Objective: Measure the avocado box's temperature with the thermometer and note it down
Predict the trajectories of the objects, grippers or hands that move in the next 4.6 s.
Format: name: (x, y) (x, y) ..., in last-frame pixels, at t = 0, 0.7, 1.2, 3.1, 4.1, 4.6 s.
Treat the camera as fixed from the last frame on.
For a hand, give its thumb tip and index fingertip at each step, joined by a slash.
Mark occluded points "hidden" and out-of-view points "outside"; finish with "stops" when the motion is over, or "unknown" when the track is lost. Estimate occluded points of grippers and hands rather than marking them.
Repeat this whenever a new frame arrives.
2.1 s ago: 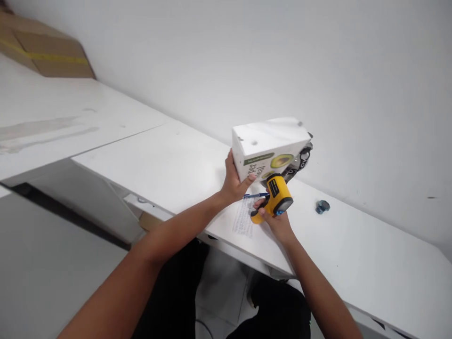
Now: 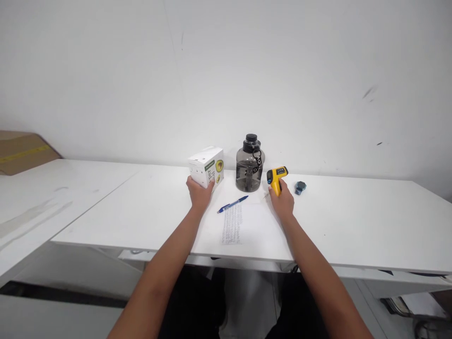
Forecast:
white avocado meal box: (207, 167) (207, 168) (207, 168) (207, 168) (217, 161) (221, 159)
yellow infrared thermometer: (276, 178) (275, 191) stops
blue pen: (232, 204) (232, 204) (234, 203) (251, 213) (252, 214) (257, 210)
right hand: (271, 188)/(279, 180) (245, 205)/(241, 199) (249, 206)/(246, 206) (239, 215)/(250, 222) (240, 214)/(250, 221) (241, 210)/(252, 219)

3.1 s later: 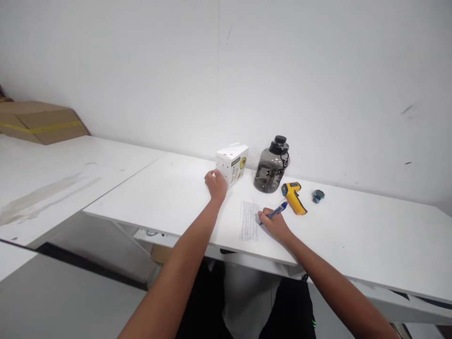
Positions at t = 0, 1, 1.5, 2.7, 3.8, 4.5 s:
white avocado meal box: (232, 163) (241, 158) (243, 156) (243, 156) (243, 156) (236, 156)
yellow infrared thermometer: (292, 196) (292, 196) (292, 196) (289, 189) (291, 183) (293, 182)
blue pen: (274, 213) (274, 214) (280, 211) (260, 205) stops
right hand: (259, 213)/(269, 221) (260, 212)/(270, 220) (263, 209)/(272, 219) (281, 191)/(286, 186) (285, 192)/(295, 187) (287, 190)/(295, 186)

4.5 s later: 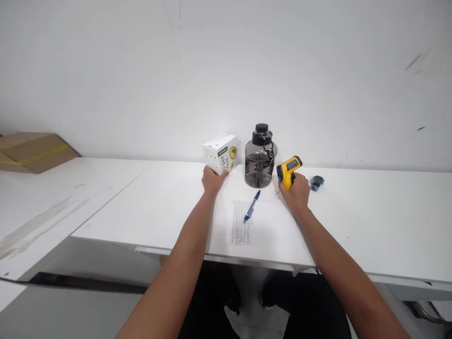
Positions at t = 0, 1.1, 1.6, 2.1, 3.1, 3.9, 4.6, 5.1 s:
white avocado meal box: (221, 153) (229, 105) (243, 96) (245, 95) (249, 103) (251, 102) (196, 109) (210, 141)
yellow infrared thermometer: (287, 171) (286, 137) (302, 131) (303, 132) (306, 127) (305, 129) (343, 128) (301, 175)
left hand: (228, 171)/(213, 167) (214, 110)/(205, 108) (229, 110)/(212, 108) (231, 110)/(214, 106) (235, 122)/(220, 117) (237, 122)/(221, 115) (216, 138)/(191, 139) unknown
right hand: (281, 182)/(289, 176) (285, 154)/(282, 127) (299, 153)/(299, 129) (302, 157)/(302, 132) (301, 150)/(301, 126) (299, 152)/(300, 127) (310, 130)/(334, 110) (291, 171)/(307, 165)

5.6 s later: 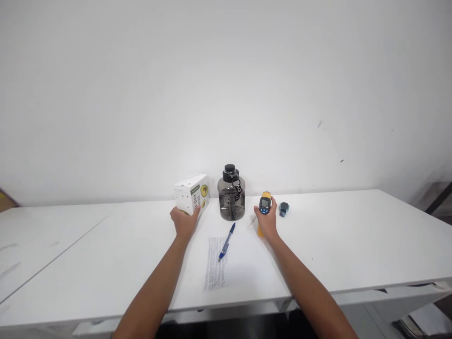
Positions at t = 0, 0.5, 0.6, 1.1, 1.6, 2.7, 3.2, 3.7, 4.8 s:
yellow infrared thermometer: (265, 207) (260, 207) (261, 207) (262, 207) (261, 207) (254, 211) (256, 219) stops
blue pen: (227, 242) (227, 242) (227, 242) (227, 242) (227, 242) (227, 242) (234, 225) (240, 245) (240, 245)
right hand: (256, 206)/(270, 197) (252, 208)/(267, 197) (252, 207)/(267, 197) (253, 207)/(268, 198) (255, 213)/(269, 198) (244, 222)/(241, 218) (233, 230)/(233, 227) (222, 243)/(225, 254) (221, 253)/(232, 261)

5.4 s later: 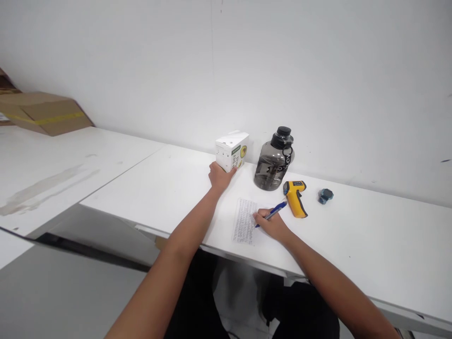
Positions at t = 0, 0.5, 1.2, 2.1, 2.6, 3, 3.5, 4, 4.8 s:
white avocado meal box: (232, 151) (232, 151) (232, 151) (232, 151) (214, 148) (212, 144) (213, 139) (260, 162) hidden
yellow infrared thermometer: (295, 196) (295, 196) (295, 196) (295, 188) (292, 190) (296, 189) (316, 181) (294, 192) (284, 200)
blue pen: (271, 214) (271, 214) (280, 212) (246, 217) stops
left hand: (236, 168)/(221, 164) (236, 168)/(221, 164) (236, 167)/(221, 163) (234, 166)/(219, 162) (213, 155)/(206, 161) (210, 153)/(205, 158) (211, 160)/(206, 149) (244, 177)/(243, 162) unknown
right hand: (253, 215)/(261, 226) (253, 214)/(263, 225) (260, 203)/(261, 211) (288, 190)/(289, 187) (282, 198)/(294, 191) (288, 195)/(298, 188) (300, 185)/(335, 183) (280, 210)/(309, 189) (280, 222)/(294, 195)

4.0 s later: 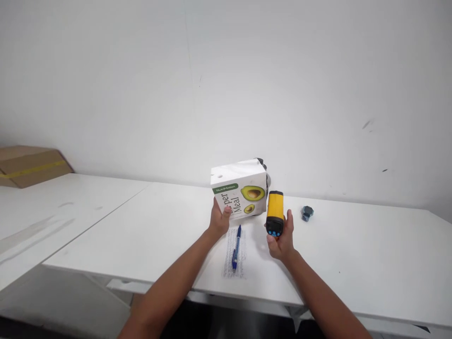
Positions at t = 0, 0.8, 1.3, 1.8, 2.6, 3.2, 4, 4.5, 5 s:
white avocado meal box: (239, 190) hidden hidden (237, 188) (208, 184) (216, 182) stops
yellow infrared thermometer: (275, 214) (264, 222) (265, 224) (266, 224) (277, 212) (284, 205) (284, 205) (282, 214) (282, 221)
right hand: (266, 233)/(288, 208) (266, 246)/(273, 217) (267, 249)/(274, 219) (261, 249)/(269, 216) unknown

